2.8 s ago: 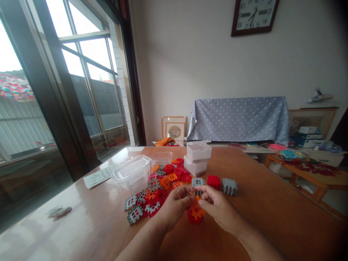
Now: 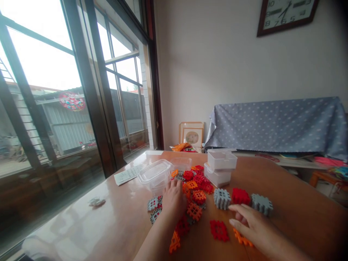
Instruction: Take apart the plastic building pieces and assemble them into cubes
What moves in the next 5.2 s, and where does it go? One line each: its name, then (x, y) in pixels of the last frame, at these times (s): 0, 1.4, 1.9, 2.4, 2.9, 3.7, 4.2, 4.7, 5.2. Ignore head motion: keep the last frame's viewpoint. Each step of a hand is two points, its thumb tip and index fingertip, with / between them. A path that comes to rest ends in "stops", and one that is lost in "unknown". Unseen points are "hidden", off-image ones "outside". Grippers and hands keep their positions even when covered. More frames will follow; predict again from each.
gray plastic window piece: hidden (218, 210) (219, 205) (219, 203) (221, 200) (221, 197) (223, 196) stops
left hand: (183, 195)/(184, 184) (215, 199)/(213, 204) (215, 198)/(215, 204) (216, 198)/(220, 200) (216, 199)/(213, 202) (214, 195)/(216, 196) (215, 196)/(215, 197) stops
right hand: (233, 220)/(228, 212) (222, 220)/(215, 200) (225, 218)/(219, 197) (226, 215)/(221, 194) (225, 212)/(222, 191) (225, 210)/(223, 188) (227, 208)/(226, 187) (227, 207)/(227, 186) (228, 207)/(228, 186)

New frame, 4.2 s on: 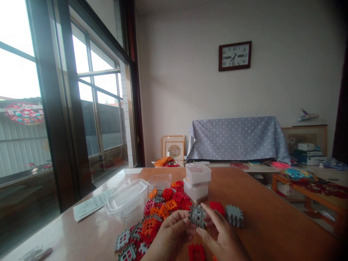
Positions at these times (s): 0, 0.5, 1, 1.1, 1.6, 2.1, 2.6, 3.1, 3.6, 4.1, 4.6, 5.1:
gray plastic window piece: (198, 216) (198, 216) (198, 216) (199, 216) (200, 221) (197, 222) (202, 218) (217, 207) (236, 194) (215, 210) hidden hidden
left hand: (189, 218)/(190, 218) (189, 219)/(191, 217) (189, 220)/(191, 219) (190, 220)/(191, 217) (202, 233)/(202, 223) (193, 230)/(194, 224) (189, 222)/(189, 219) (177, 213)/(176, 211) (177, 213)/(175, 212) (174, 212)/(171, 210) (171, 211)/(169, 209) (170, 211)/(169, 208)
right hand: (202, 229)/(201, 205) (202, 228)/(202, 204) (203, 228)/(202, 203) (203, 228)/(203, 203) (200, 233)/(198, 209) (203, 236)/(199, 211) (207, 229)/(204, 210) (217, 214)/(219, 199) (234, 202)/(240, 192) (213, 216)/(213, 202) (203, 218)/(201, 203) (203, 219)/(200, 206)

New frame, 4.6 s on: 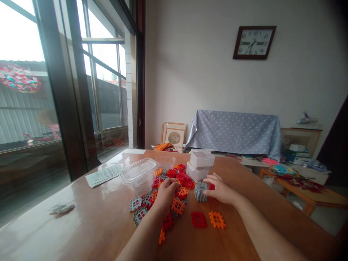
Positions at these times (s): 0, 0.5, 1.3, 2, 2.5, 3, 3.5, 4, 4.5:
left hand: (181, 185)/(178, 183) (180, 185)/(178, 182) (177, 193)/(178, 189) (169, 195)/(170, 183) (167, 195)/(169, 179) (168, 193)/(169, 180) (165, 192)/(167, 188) (168, 193)/(165, 190) (165, 193)/(165, 192)
right hand: (205, 193)/(203, 182) (205, 194)/(203, 184) (195, 199)/(193, 199) (191, 212)/(187, 212) (191, 212)/(188, 213) stops

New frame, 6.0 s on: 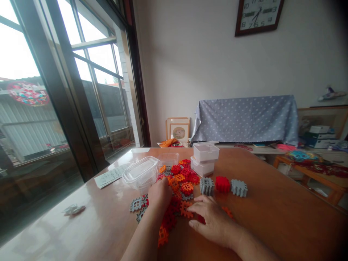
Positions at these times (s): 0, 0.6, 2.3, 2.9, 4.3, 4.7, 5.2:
gray plastic lattice piece: hidden (179, 182) (201, 187) (210, 178) (207, 180) stops
left hand: (167, 187)/(168, 186) (177, 176)/(175, 175) (198, 190)/(192, 188) (193, 185)/(189, 185) (188, 182)/(184, 183) (178, 186)/(178, 184) (186, 198)/(187, 198)
right hand: (192, 224)/(187, 212) (193, 215)/(188, 205) (205, 196)/(204, 178) (213, 185)/(214, 173) (213, 185)/(212, 175) (207, 193)/(203, 190) (209, 189)/(205, 188)

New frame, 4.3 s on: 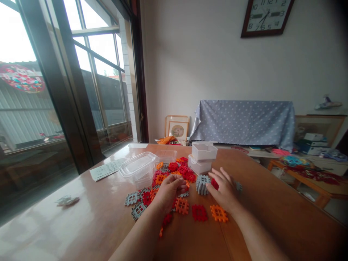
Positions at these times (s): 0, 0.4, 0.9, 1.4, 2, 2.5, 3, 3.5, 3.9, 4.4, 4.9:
gray plastic lattice piece: (184, 194) (184, 194) (184, 194) (184, 194) (184, 194) (188, 199) (186, 184) (198, 184) (195, 187) (196, 186) (196, 183)
left hand: (185, 179)/(181, 180) (174, 182)/(175, 181) (182, 195)/(182, 195) (183, 194)/(183, 195) (178, 180)/(174, 185) (190, 210)/(189, 196) (187, 185)/(184, 189) (194, 184)/(193, 184) (192, 184)/(193, 182) (193, 183)/(191, 183) (191, 181)/(188, 182)
right hand: (209, 184)/(208, 174) (203, 191)/(200, 188) (206, 187)/(202, 186) (206, 187)/(201, 188) (204, 189)/(199, 191) (204, 189)/(200, 190) (203, 188)/(199, 186) (205, 185)/(203, 188) (203, 191)/(200, 179) (201, 195)/(199, 180) (201, 191)/(201, 187)

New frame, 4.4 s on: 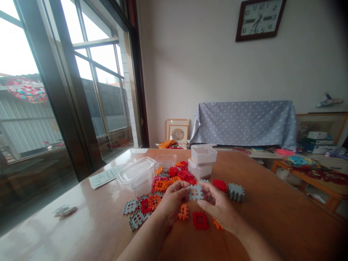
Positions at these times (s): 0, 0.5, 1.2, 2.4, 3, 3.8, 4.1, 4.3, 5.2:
gray plastic lattice piece: (195, 192) (195, 189) (207, 179) (204, 184) stops
left hand: (191, 189)/(189, 189) (190, 187)/(187, 187) (189, 185)/(187, 185) (199, 193)/(201, 187) (200, 196)/(202, 189) (170, 191)/(169, 181) (168, 188)/(171, 184) (170, 186)/(173, 181) (196, 198)/(192, 191)
right hand: (200, 202)/(198, 185) (201, 197)/(201, 193) (213, 186)/(214, 185) (211, 189)/(212, 193) (212, 189)/(212, 193) (217, 184)/(216, 191) (216, 184)/(216, 191) (216, 184)/(216, 191) (205, 194)/(203, 191)

